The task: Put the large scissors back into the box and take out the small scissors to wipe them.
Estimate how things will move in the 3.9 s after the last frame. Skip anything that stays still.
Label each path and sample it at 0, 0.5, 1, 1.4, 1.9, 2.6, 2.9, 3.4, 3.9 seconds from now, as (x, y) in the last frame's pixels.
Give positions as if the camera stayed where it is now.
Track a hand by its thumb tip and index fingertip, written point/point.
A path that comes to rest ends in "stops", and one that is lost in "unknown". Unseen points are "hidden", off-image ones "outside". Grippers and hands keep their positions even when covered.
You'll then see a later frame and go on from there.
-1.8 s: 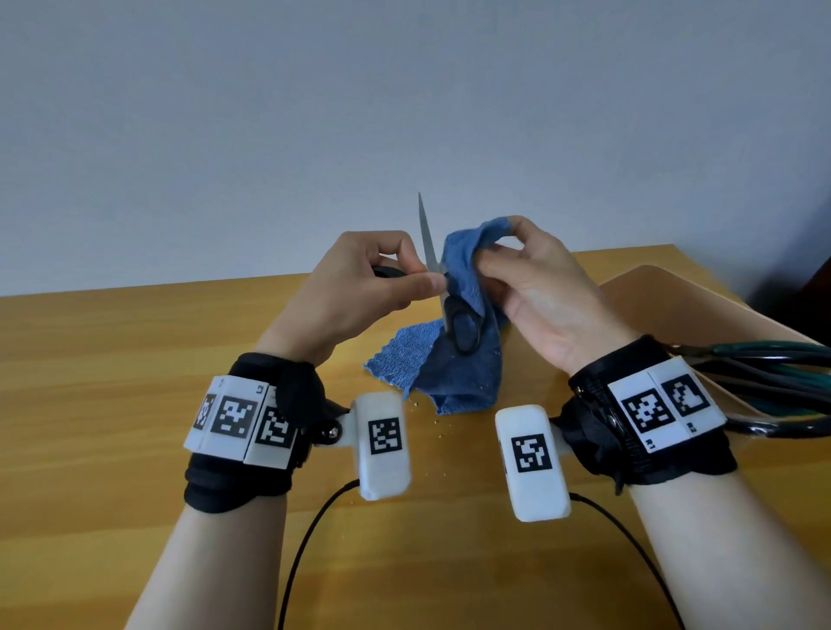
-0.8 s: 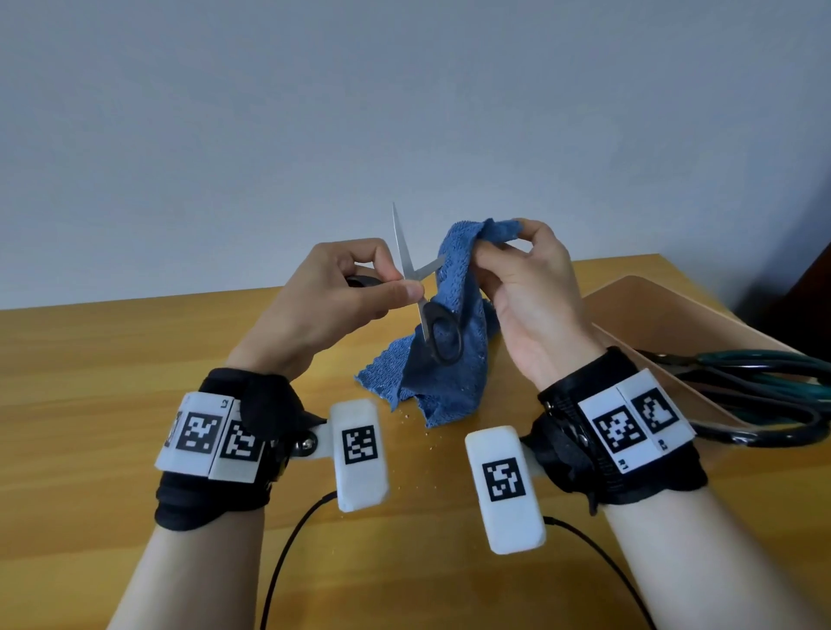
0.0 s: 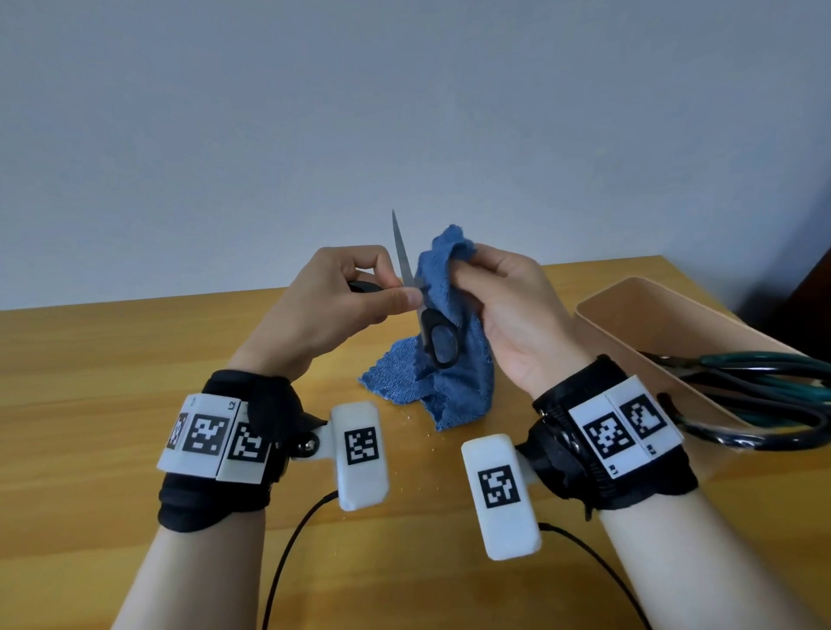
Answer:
small black-handled scissors: (413, 290) (417, 293) (421, 316) (422, 318) (419, 318) stops
left hand: (421, 293)/(388, 305) (426, 299)/(395, 308) (432, 326)/(400, 330) (430, 329)/(401, 332) (429, 329)/(399, 331) (429, 330)/(399, 334) (429, 329)/(396, 333) (424, 327)/(397, 332) (430, 330)/(398, 336)
right hand: (442, 267)/(433, 261) (435, 284)/(434, 257) (435, 307)/(429, 282) (431, 310)/(426, 290) (427, 308)/(429, 292) (429, 308)/(426, 296) stops

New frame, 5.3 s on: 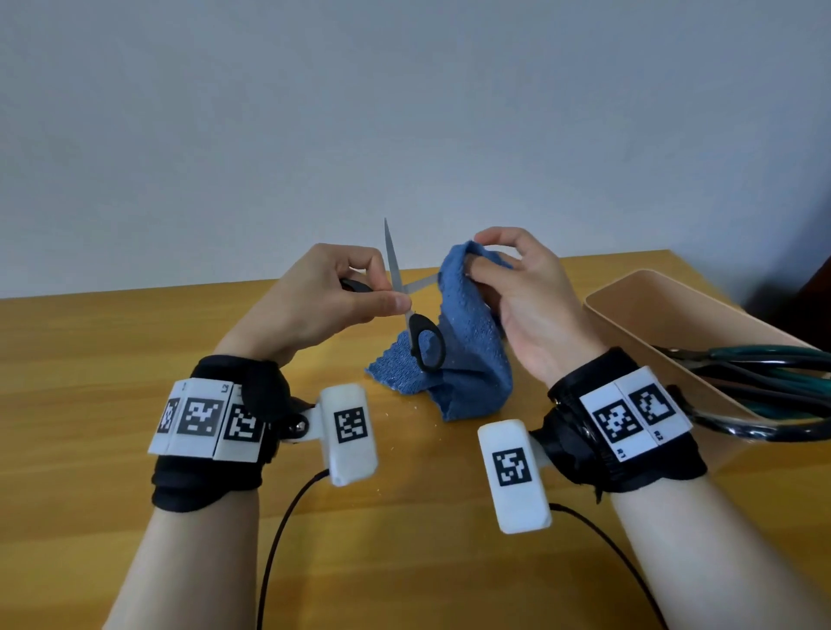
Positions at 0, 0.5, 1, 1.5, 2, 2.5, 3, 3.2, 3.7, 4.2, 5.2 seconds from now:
small black-handled scissors: (400, 292) (404, 288) (410, 290) (417, 285) (412, 286) (408, 291) (391, 297) (397, 278) (405, 297) (392, 314) (405, 305)
blue cloth: (464, 347) (462, 350) (463, 352) (467, 351) (466, 345) (466, 345) (462, 339) (444, 350) (438, 364) (451, 358) (456, 342)
left hand: (413, 301)/(378, 307) (421, 297)/(386, 305) (424, 297)/(388, 305) (429, 295)/(396, 303) (426, 292)/(393, 301) (421, 300)/(386, 310) (408, 303)/(370, 311) (399, 314)/(381, 317) (411, 339)/(386, 332) (405, 329)/(368, 325) (419, 330)/(408, 327)
right hand: (460, 260)/(470, 240) (440, 270)/(446, 242) (433, 276)/(437, 243) (434, 276)/(444, 236) (456, 262)/(471, 222) (468, 266)/(483, 231) (460, 245)/(476, 220) (404, 304)/(420, 266) (418, 326)/(413, 294) (452, 308)/(444, 280) (434, 283)/(440, 231)

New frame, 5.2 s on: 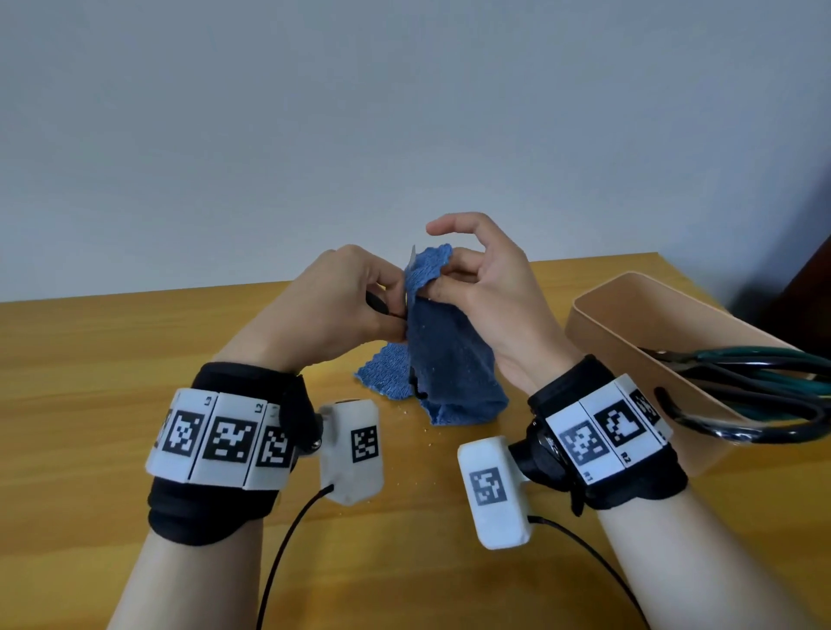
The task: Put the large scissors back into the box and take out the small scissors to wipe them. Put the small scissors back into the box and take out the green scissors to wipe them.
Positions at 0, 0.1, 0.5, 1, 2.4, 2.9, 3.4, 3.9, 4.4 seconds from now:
small black-handled scissors: (393, 309) (394, 310) (403, 303) (398, 318) (433, 416) (640, 425) outside outside outside
blue cloth: (444, 347) (445, 344) (458, 340) (466, 379) (502, 491) stops
large black scissors: (740, 407) (740, 407) (740, 407) (740, 407) (740, 407) (740, 407) (740, 407) (740, 407) (802, 361)
left hand: (408, 335)/(397, 331) (411, 332)/(397, 330) (415, 321)/(378, 319) (407, 312)/(363, 313) (408, 318)/(431, 317) (532, 312)/(510, 310) outside/(789, 326) (820, 439)/(782, 351) (816, 369)/(828, 328)
right hand: (423, 286)/(429, 234) (429, 277)/(437, 227) (479, 248)/(487, 220) (497, 289)/(502, 275) (470, 349)/(461, 343) (586, 312)/(560, 307) (813, 300)/(776, 307) (802, 328)/(772, 332) outside/(829, 322)

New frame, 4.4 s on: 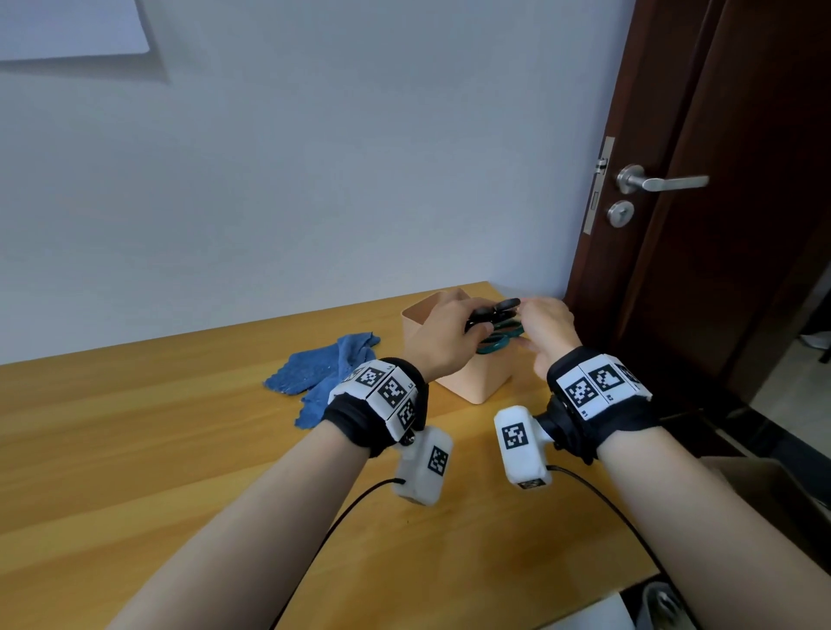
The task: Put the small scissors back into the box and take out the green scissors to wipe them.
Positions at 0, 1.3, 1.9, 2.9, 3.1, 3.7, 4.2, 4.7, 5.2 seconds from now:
small black-handled scissors: (501, 308) (448, 258) (489, 293) (468, 328) stops
green-handled scissors: (499, 339) (474, 325) (576, 227) (489, 241) (455, 236) (334, 273) (302, 307) (290, 306) (292, 323)
large black scissors: (487, 321) (449, 279) (477, 306) (461, 336) stops
left hand: (485, 322)/(496, 303) (443, 279)/(447, 283) (478, 315)/(485, 305) (469, 338)/(448, 316) (407, 272)/(437, 291) (311, 281)/(322, 290) (278, 308)/(290, 314) (266, 312)/(273, 318) (210, 295)/(234, 311)
right hand: (525, 309)/(504, 301) (483, 303)/(482, 284) (586, 198)/(586, 180) (512, 215)/(509, 200) (483, 210)/(485, 182) (351, 274)/(365, 246) (302, 306)/(297, 315) (291, 304)/(288, 320) (294, 311)/(302, 330)

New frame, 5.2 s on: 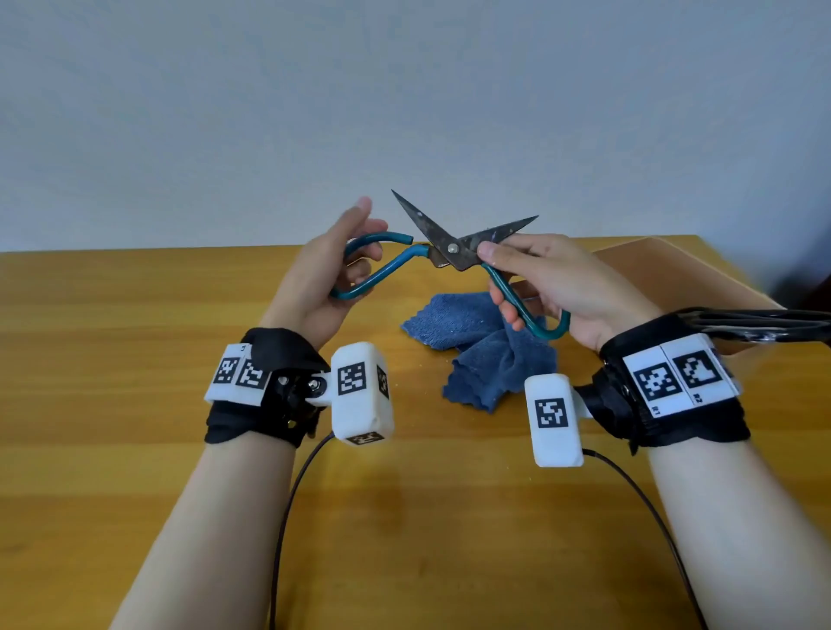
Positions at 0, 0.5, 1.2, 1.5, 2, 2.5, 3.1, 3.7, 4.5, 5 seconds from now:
blue cloth: (483, 347) (483, 347) (483, 347) (483, 347) (480, 340) (482, 331) (488, 332) (504, 290) (500, 293) (495, 310)
green-handled scissors: (456, 258) (451, 240) (384, 222) (367, 217) (369, 217) (370, 219) (381, 226) (406, 240) (426, 267) (433, 270)
left hand: (365, 202)/(387, 230) (415, 203)/(428, 212) (375, 204)/(386, 202) (359, 197)/(370, 196) (362, 199)/(372, 199) (363, 201)/(374, 202) (381, 206)/(385, 207) (411, 220)/(421, 221) (436, 246)/(445, 257) (447, 252)/(448, 258)
right hand: (479, 245)/(479, 273) (470, 234)/(470, 257) (503, 233)/(480, 259) (459, 335)/(456, 333) (477, 310)/(472, 314) (475, 328)/(476, 303) (489, 315)/(494, 310) (527, 216)/(526, 226) (476, 239)/(488, 252) (448, 274)/(451, 270)

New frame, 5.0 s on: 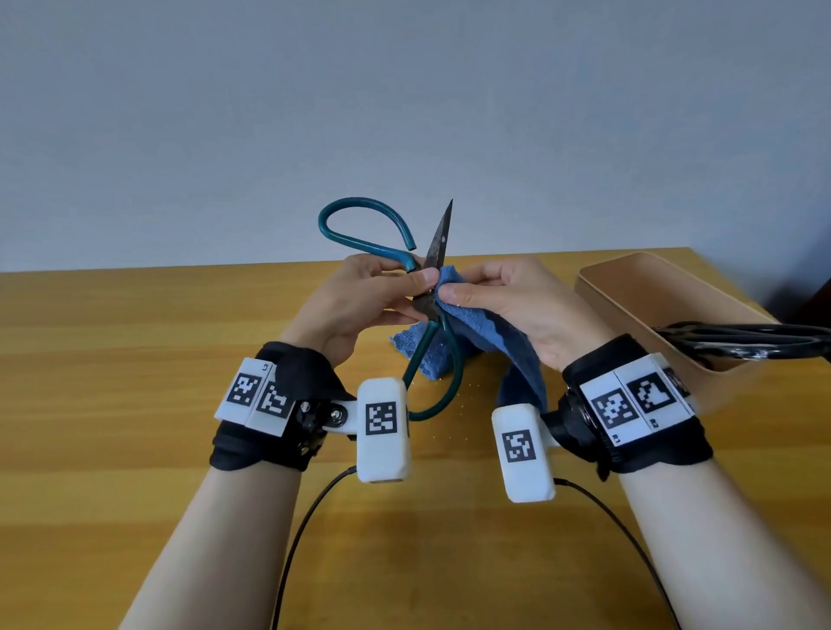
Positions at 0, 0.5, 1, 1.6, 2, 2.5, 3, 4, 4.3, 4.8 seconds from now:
blue cloth: (484, 330) (490, 333) (489, 336) (486, 338) (484, 336) (481, 327) (478, 331) (466, 339) (465, 346) (473, 343)
green-handled scissors: (423, 288) (427, 287) (421, 288) (411, 286) (413, 280) (411, 273) (409, 268) (403, 269) (412, 275) (419, 280)
left hand: (437, 271)/(438, 276) (437, 270)/(440, 274) (433, 272)/(434, 275) (420, 267)/(419, 270) (422, 260)/(424, 268) (419, 249)/(426, 260) (418, 247)/(424, 258) (412, 247)/(411, 268) (425, 253)/(420, 275) (431, 256)/(417, 284)
right hand: (438, 292)/(441, 288) (445, 298)/(452, 296) (446, 308)/(451, 302) (450, 315)/(450, 298) (445, 298)/(445, 294) (449, 283)/(447, 282) (441, 289)/(454, 295) (441, 267)/(441, 288) (430, 287)/(437, 304) (437, 299)/(444, 307)

